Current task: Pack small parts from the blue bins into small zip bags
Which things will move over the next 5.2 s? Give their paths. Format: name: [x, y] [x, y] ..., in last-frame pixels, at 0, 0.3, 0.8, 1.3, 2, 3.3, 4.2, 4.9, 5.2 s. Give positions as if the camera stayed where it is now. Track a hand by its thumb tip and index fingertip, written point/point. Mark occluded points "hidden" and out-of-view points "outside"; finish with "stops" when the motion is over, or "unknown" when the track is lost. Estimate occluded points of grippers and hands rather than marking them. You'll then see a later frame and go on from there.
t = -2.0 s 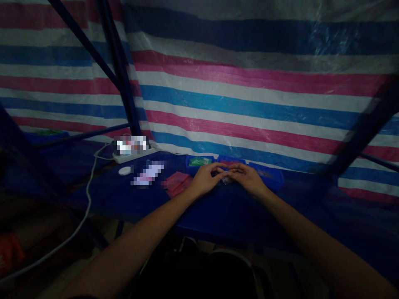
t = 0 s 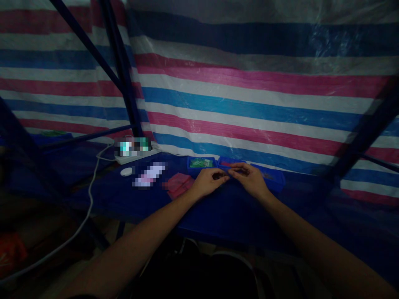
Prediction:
right hand: [231, 172]/[230, 167] [231, 172]/[231, 168] [232, 171]/[234, 167] [233, 170]/[235, 166] [232, 174]/[227, 174] [230, 176]/[227, 165] [238, 169]/[233, 162] [250, 168]/[253, 165] [237, 172]/[234, 168]

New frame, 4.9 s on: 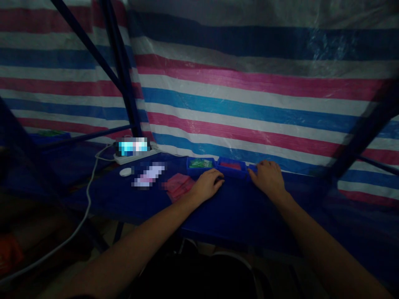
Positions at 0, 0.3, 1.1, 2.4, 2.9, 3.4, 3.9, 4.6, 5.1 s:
left hand: [224, 182]/[225, 179] [224, 178]/[229, 171] [226, 176]/[225, 166] [227, 178]/[226, 170] [225, 175]/[224, 167] [226, 175]/[225, 166] [227, 176]/[225, 167] [225, 173]/[226, 173] [228, 178]/[227, 163]
right hand: [249, 168]/[252, 166] [236, 173]/[233, 168] [231, 172]/[232, 168] [232, 172]/[233, 168] [231, 173]/[232, 169] [231, 175]/[232, 170] [230, 175]/[232, 170] [228, 179]/[225, 175] [228, 175]/[226, 170]

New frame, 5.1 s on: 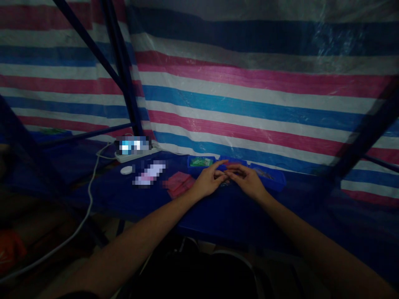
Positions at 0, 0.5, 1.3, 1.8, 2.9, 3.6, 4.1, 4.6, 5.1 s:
stack of red zip bags: [179, 184] [179, 184] [179, 184] [189, 186] [198, 189] [200, 193] stops
red zip bag: hidden hidden hidden hidden [210, 192] [218, 180] [227, 170] [226, 174] [226, 173]
left hand: [229, 177]/[228, 162] [226, 171]/[221, 157] [223, 174]/[226, 172] [206, 200]/[202, 177] [214, 200]/[216, 184] [216, 197]/[214, 184] [225, 168]/[225, 166] [226, 172]/[226, 160] [222, 172]/[223, 159]
right hand: [229, 174]/[227, 169] [231, 174]/[231, 169] [255, 168]/[257, 169] [241, 168]/[239, 167] [222, 190]/[216, 188] [231, 172]/[229, 171] [233, 169]/[235, 164] [230, 173]/[231, 170] [232, 172]/[233, 170]

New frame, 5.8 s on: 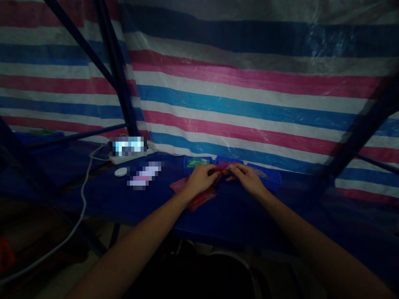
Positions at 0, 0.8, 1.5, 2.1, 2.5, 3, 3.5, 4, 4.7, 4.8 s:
right hand: [232, 166]/[228, 170] [233, 168]/[235, 167] [230, 169]/[232, 161] [228, 170]/[228, 171] [233, 165]/[232, 165] [230, 170]/[231, 169] [228, 168]/[225, 170] [229, 170]/[231, 161] [229, 170]/[230, 170] [229, 170]/[229, 169]

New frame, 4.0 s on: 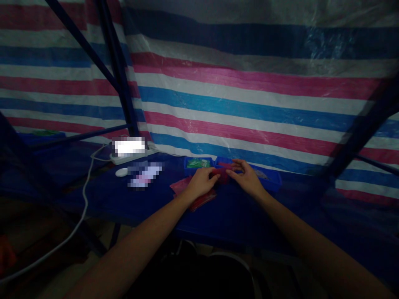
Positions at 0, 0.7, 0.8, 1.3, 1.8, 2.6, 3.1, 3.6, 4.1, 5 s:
red zip bag: [223, 175] [224, 171] [226, 170] [217, 158] hidden hidden hidden hidden hidden hidden
blue bin with green parts: [199, 165] [199, 165] [199, 165] [199, 165] [199, 165] [199, 165] [199, 165] [197, 165] [192, 166] [191, 166]
left hand: [220, 175]/[221, 175] [222, 175]/[218, 165] [221, 173]/[218, 166] [211, 159]/[213, 156] [226, 165]/[226, 167] [216, 171]/[222, 166] [217, 169]/[221, 166] [216, 169]/[219, 167] [211, 170]/[215, 169] [209, 171]/[215, 168]
right hand: [229, 171]/[231, 162] [229, 171]/[230, 171] [229, 171]/[229, 170] [231, 169]/[231, 168] [224, 181]/[222, 183] [215, 196]/[209, 189] [241, 168]/[239, 164] [241, 174]/[239, 170] [238, 170]/[240, 168] [212, 202]/[204, 192]

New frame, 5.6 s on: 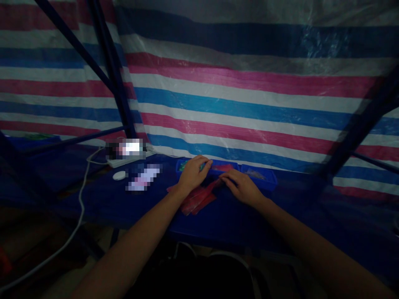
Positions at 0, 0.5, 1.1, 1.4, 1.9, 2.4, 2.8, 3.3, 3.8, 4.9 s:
red zip bag: [213, 186] [224, 176] [223, 174] [223, 175] [224, 174] [222, 175] [226, 176] [223, 175] [224, 176] [226, 165]
left hand: [212, 162]/[214, 164] [221, 172]/[223, 168] [221, 176]/[222, 164] [220, 173]/[221, 162] [228, 184]/[227, 176] [221, 175]/[221, 175] [218, 170]/[219, 165] [222, 174]/[223, 172] [220, 171]/[221, 172] [215, 163]/[216, 156]
right hand: [225, 180]/[218, 179] [230, 170]/[227, 169] [227, 175]/[226, 172] [227, 175]/[227, 172] [227, 174]/[227, 175] [231, 168]/[233, 166] [230, 173]/[231, 172] [231, 168]/[229, 170] [229, 173]/[229, 173] [233, 168]/[234, 164]

